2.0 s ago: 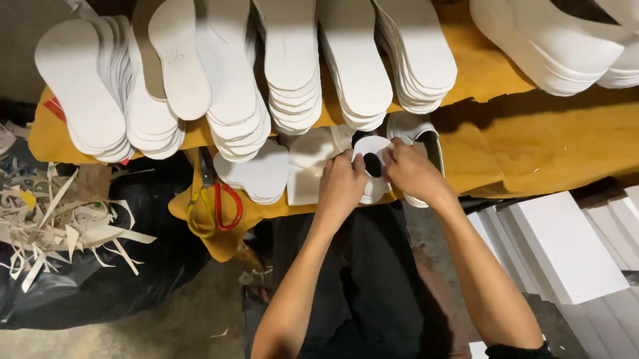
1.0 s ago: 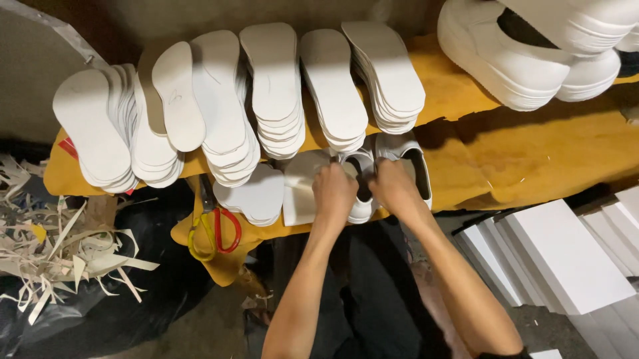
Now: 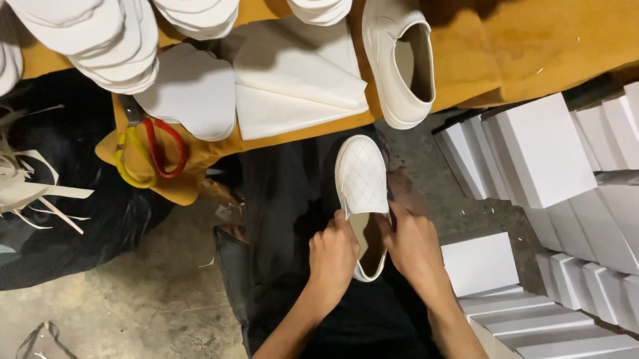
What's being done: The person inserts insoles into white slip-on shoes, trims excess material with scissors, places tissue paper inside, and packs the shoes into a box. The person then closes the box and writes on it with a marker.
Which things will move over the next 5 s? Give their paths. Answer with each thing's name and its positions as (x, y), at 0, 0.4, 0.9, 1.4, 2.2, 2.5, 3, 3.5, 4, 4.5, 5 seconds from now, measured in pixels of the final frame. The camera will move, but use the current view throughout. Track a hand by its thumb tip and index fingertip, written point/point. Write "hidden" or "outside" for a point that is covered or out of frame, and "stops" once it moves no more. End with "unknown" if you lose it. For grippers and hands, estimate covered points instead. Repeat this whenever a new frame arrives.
white slip-on shoe: (362, 204) (365, 202) (364, 213) (497, 194) (461, 51) stops
white cardboard toe insert: (192, 92) (192, 92) (192, 92) (192, 92) (192, 92) (192, 92) (184, 93) (180, 93) (167, 102) (310, 168) (310, 179)
left hand: (343, 226)/(337, 214) (347, 223)/(339, 204) (348, 230)/(343, 228) (393, 262)/(375, 247) (235, 108)/(210, 84) (233, 130)/(214, 118) (227, 117)/(218, 130) (190, 118)/(199, 113) (195, 107)/(196, 118) (341, 220)/(326, 207) (284, 215)/(278, 200)
right hand: (380, 219)/(388, 210) (380, 214)/(391, 212) (383, 227)/(392, 222) (535, 203)/(528, 203) (490, 84)/(496, 61) (413, 167)/(409, 150) (430, 185)/(424, 173) (416, 194)/(408, 184) (386, 201)/(377, 189) (348, 168)/(337, 159) (339, 216)/(353, 156)

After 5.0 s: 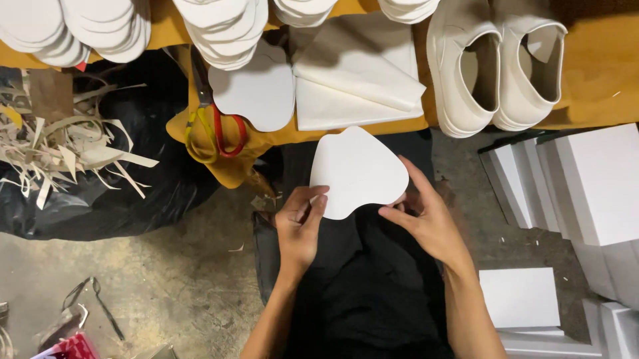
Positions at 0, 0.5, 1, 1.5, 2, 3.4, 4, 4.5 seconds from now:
white slip-on shoe: (464, 68) (464, 68) (464, 68) (464, 68) (464, 68) (467, 64) (467, 71) (425, 167)
white cardboard toe insert: (357, 172) (359, 176) (360, 173) (363, 169) (486, 87) hidden hidden hidden
left hand: (328, 202)/(323, 188) (343, 208)/(330, 178) (348, 204)/(337, 179) (349, 198)/(331, 176) (491, 133)/(463, 99) (463, 64)/(450, 60) (450, 61)/(442, 60) (400, 187)/(393, 172)
right hand: (381, 211)/(403, 155) (382, 211)/(402, 163) (381, 199)/(401, 160) (387, 191)/(396, 164) (509, 106)/(504, 121) (489, 65)/(489, 58) (495, 62)/(495, 63) (445, 184)/(449, 179)

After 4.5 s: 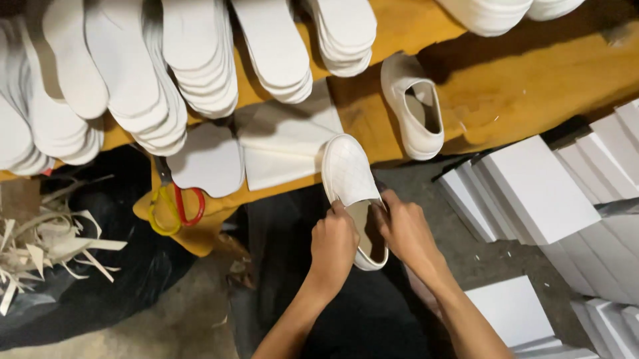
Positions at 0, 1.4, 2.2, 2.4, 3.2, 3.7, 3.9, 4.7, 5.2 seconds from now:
white slip-on shoe: (355, 199) (352, 234) (384, 243) (383, 241) (376, 117) (376, 124) stops
white cardboard shoebox: (539, 189) (539, 189) (539, 189) (539, 189) (539, 189) (533, 192) (540, 202) (518, 215) (310, 283)
left hand: (342, 221)/(335, 208) (344, 249)/(335, 245) (350, 252)/(339, 218) (348, 253)/(339, 221) (321, 250)/(326, 246) (309, 245)/(318, 246) (331, 248)/(333, 247) (361, 305)/(345, 268) (395, 342)/(316, 281)
right hand: (376, 210)/(380, 206) (368, 246)/(375, 246) (393, 225)/(390, 232) (392, 213)/(391, 220) (395, 110)/(396, 111) (554, 231)/(543, 234) (560, 233)/(541, 241) (575, 274)/(507, 244) (352, 206)/(339, 195)

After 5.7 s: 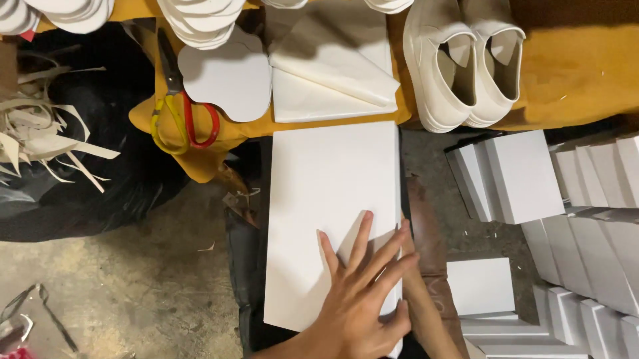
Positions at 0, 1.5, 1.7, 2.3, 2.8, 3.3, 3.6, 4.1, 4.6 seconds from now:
white cardboard shoebox: (334, 229) (353, 233) (348, 225) (328, 229) (325, 222) stops
white tissue paper sheet: (333, 62) (333, 62) (333, 62) (333, 62) (318, 53) (322, 47) (324, 49) (337, 58) (387, 210)
left hand: (404, 310)/(417, 260) (210, 280)/(212, 267) (201, 266)/(202, 252) (184, 277)/(177, 256) (190, 265)/(198, 244) (257, 274)/(277, 261) (285, 276)/(303, 268) (304, 259)/(286, 208) (315, 219)/(292, 170)
right hand: (385, 216)/(383, 185) (417, 213)/(415, 184) (412, 204)/(410, 177) (369, 90)/(356, 72) (346, 60)/(345, 54) (357, 55)/(354, 59) (364, 49)/(362, 47) (398, 92)/(398, 62) (439, 190)/(422, 155)

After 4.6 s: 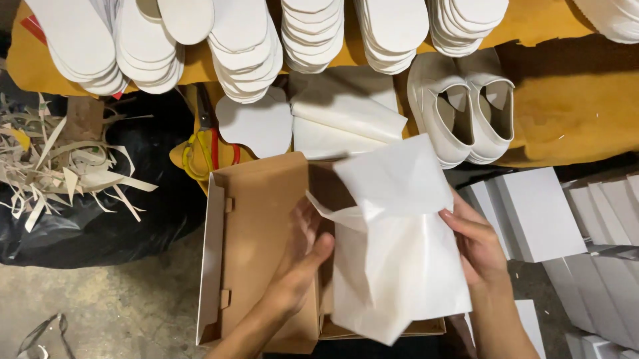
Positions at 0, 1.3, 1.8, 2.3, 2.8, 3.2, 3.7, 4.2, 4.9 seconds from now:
white tissue paper sheet: (394, 234) (440, 213) (424, 232) (398, 242) (379, 233) (376, 223) (383, 229) (380, 233) (375, 234)
left hand: (328, 237)/(308, 196) (295, 220)/(308, 206) (311, 208)/(309, 199) (326, 232)/(303, 186) (429, 325)/(397, 272) (436, 324)/(389, 278) (437, 331)/(387, 285) (439, 336)/(379, 284) (432, 331)/(376, 279)
right hand: (441, 215)/(425, 184) (543, 259)/(527, 259) (544, 264)/(522, 249) (507, 270)/(490, 258) (483, 252)/(482, 248) (383, 254)/(369, 223) (378, 251)/(349, 219) (358, 255)/(324, 226) (391, 267)/(361, 221)

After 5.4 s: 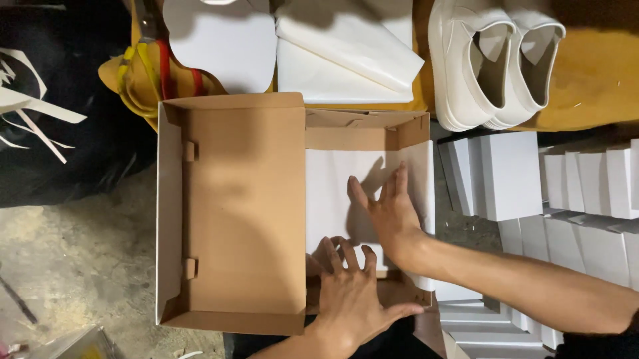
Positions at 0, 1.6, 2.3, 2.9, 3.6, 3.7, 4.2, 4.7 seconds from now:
white slip-on shoe: (529, 65) (564, 198) (388, 214) (390, 217) (389, 212) stops
white tissue paper sheet: (367, 204) (336, 212) (336, 212) (336, 212) (336, 212) (337, 212) (344, 212) (425, 217)
left hand: (423, 311)/(364, 247) outside/(410, 331) (403, 309)/(343, 226) (401, 290)/(357, 229) (394, 296)/(361, 267) (393, 298)/(361, 273) (389, 309)/(361, 286) (399, 328)/(379, 291)
right hand: (384, 232)/(352, 181) outside (414, 134)/(401, 129) (368, 158)/(398, 136) (418, 220)/(410, 210) (416, 226)/(411, 211) (420, 218)/(415, 215) (397, 242)/(388, 236)

